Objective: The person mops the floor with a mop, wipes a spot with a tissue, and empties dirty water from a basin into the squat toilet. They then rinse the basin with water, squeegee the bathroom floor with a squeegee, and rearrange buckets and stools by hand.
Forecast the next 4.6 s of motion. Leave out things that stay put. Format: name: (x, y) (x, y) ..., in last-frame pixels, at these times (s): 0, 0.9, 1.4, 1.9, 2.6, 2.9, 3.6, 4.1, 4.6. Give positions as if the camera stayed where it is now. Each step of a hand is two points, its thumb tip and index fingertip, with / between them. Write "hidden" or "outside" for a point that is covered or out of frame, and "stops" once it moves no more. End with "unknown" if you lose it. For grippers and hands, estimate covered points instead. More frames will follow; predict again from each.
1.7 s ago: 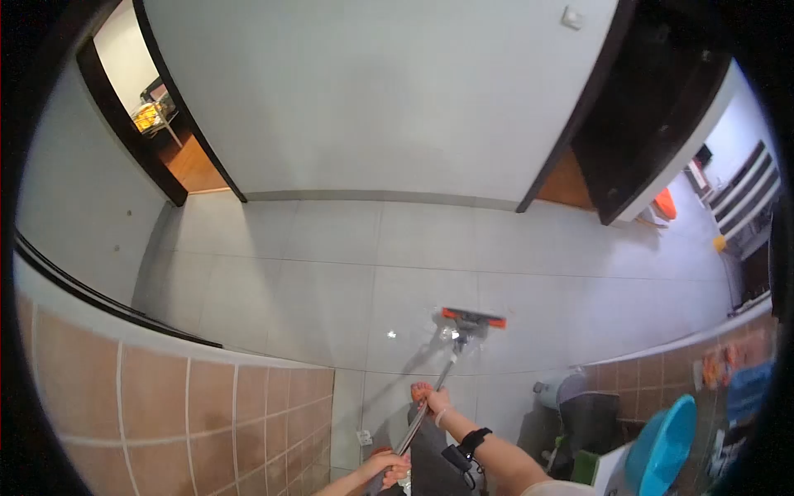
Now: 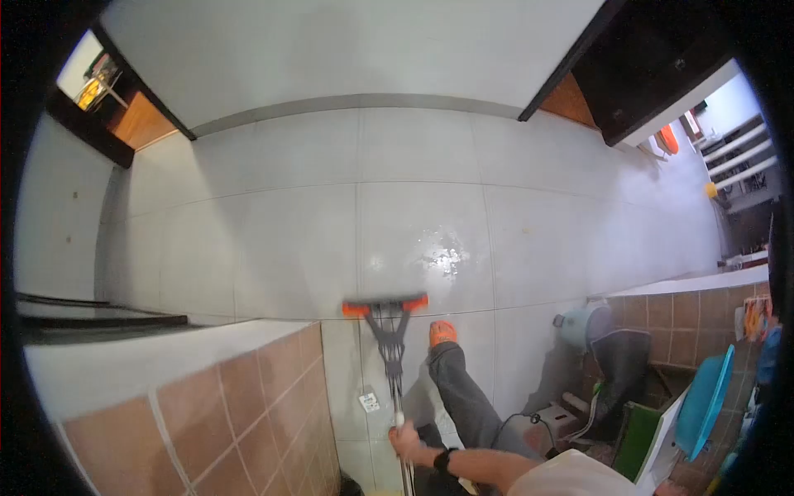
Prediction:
grey and orange sponge mop: (393, 370) (446, 225) (449, 448) (491, 340) (520, 217) (512, 308) (569, 163) (528, 314) (592, 168)
left hand: (405, 495)/outside (460, 396)/(464, 412) outside unknown
right hand: (392, 433)/(401, 428) (427, 306)/(427, 301) outside unknown

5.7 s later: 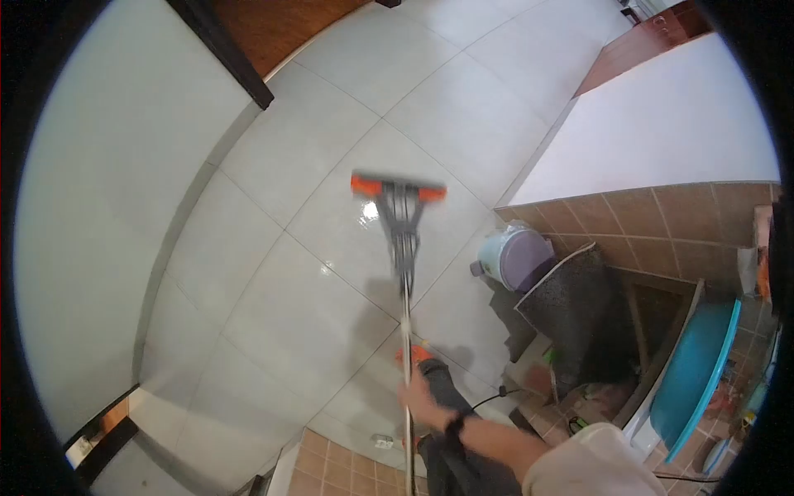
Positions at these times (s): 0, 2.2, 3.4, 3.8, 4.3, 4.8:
grey and orange sponge mop: (406, 279) (480, 475) outside (508, 476) (515, 459) (522, 436)
pale green pedal bin with purple lid: (514, 257) (514, 257) (514, 257) (514, 257) (510, 410) (493, 372)
left hand: (403, 473)/(405, 483) outside outside outside outside outside
right hand: (402, 387)/(409, 378) (459, 494)/(462, 490) outside (500, 458)/(502, 460) (502, 434)/(505, 434) (508, 413)/(510, 414)

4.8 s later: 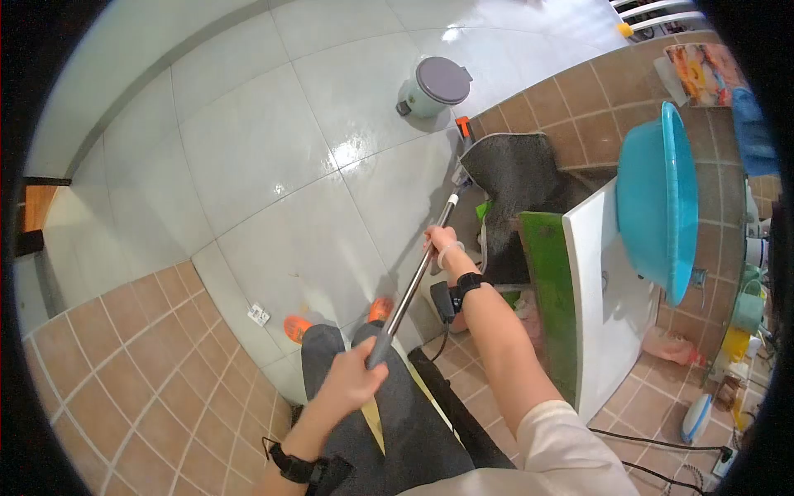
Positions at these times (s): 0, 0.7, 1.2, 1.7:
grey and orange sponge mop: (448, 208) (365, 231) (364, 264) (363, 297)
left hand: (382, 363)/(380, 348) (288, 420)/(288, 401) unknown
right hand: (428, 230)/(430, 234) (340, 310)/(336, 305) unknown

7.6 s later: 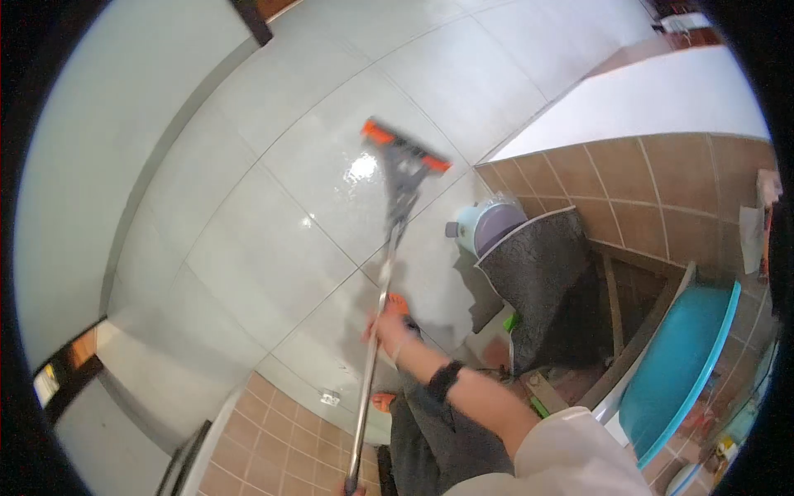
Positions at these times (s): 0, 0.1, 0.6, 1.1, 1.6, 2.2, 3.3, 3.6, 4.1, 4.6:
grey and orange sponge mop: (393, 246) (427, 222) (350, 388) (354, 479) outside outside outside outside outside outside
left hand: (367, 474)/(359, 462) (393, 440)/(391, 427) outside unknown
right hand: (381, 300)/(382, 301) (414, 262)/(416, 269) (364, 407)/(374, 403) unknown

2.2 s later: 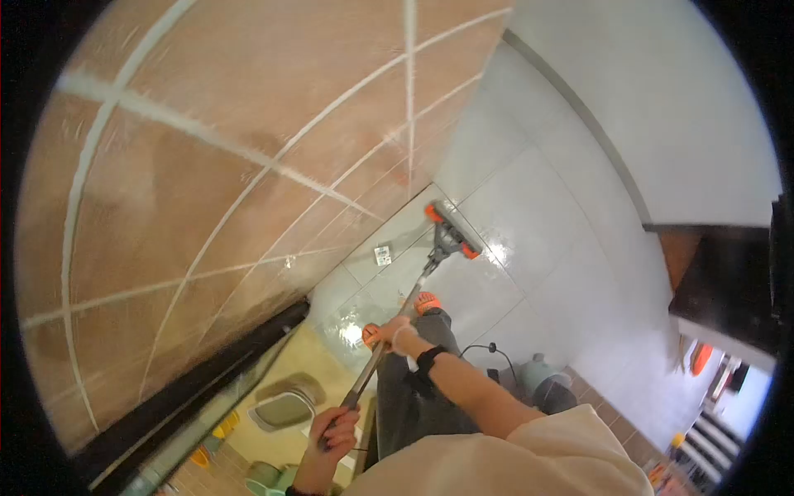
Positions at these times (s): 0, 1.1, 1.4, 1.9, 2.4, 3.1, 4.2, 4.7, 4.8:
grey and orange sponge mop: (422, 278) (411, 362) (337, 392) (311, 437) (365, 397) (294, 453) (283, 434) (310, 444) (347, 408)
left hand: (340, 410)/(350, 409) (337, 438)/(365, 442) (285, 478)/(304, 483) outside (308, 475)/(330, 481) outside outside outside outside
right hand: (389, 347)/(392, 341) (423, 341)/(425, 343) (353, 377)/(355, 378) (337, 437)/(341, 438) (392, 375)/(394, 374) (337, 436)/(339, 438) (331, 425)/(332, 424) (354, 426)/(354, 425) (365, 422)/(365, 421)

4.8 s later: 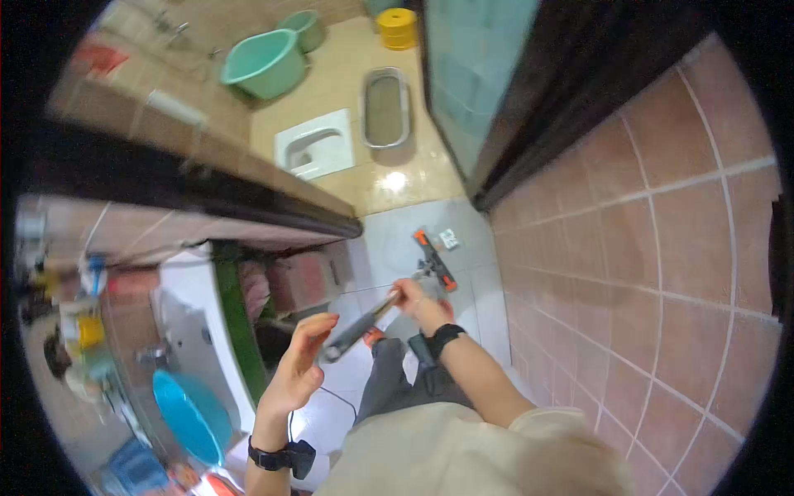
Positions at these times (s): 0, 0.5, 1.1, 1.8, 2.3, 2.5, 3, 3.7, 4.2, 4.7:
grey and orange sponge mop: (419, 273) (418, 326) (459, 355) (495, 327) (501, 280) (499, 274) (493, 279) (497, 282) stops
small white milk carton: (448, 239) (448, 239) (448, 239) (448, 239) (448, 239) (448, 239) (448, 239) (470, 236) stops
white tissue: hidden hidden hidden (305, 394) (387, 267) (411, 248) (431, 234) (454, 245) (440, 249) (423, 251)
left hand: (329, 372)/(334, 326) outside/(178, 494) (233, 466)/(234, 464) (314, 399)/(310, 397) (406, 268)/(400, 265) (426, 253)/(423, 251) (439, 249)/(438, 237) (458, 256)/(462, 248) (439, 257)/(441, 254) (418, 246)/(417, 243)
right hand: (395, 282)/(396, 283) (462, 321)/(453, 322) (515, 372)/(511, 375) (545, 321)/(534, 322) (529, 301)/(530, 301) (539, 290)/(534, 290) (538, 290)/(531, 295) (539, 291)/(533, 296) (539, 299)/(534, 301) (540, 299)/(535, 301)

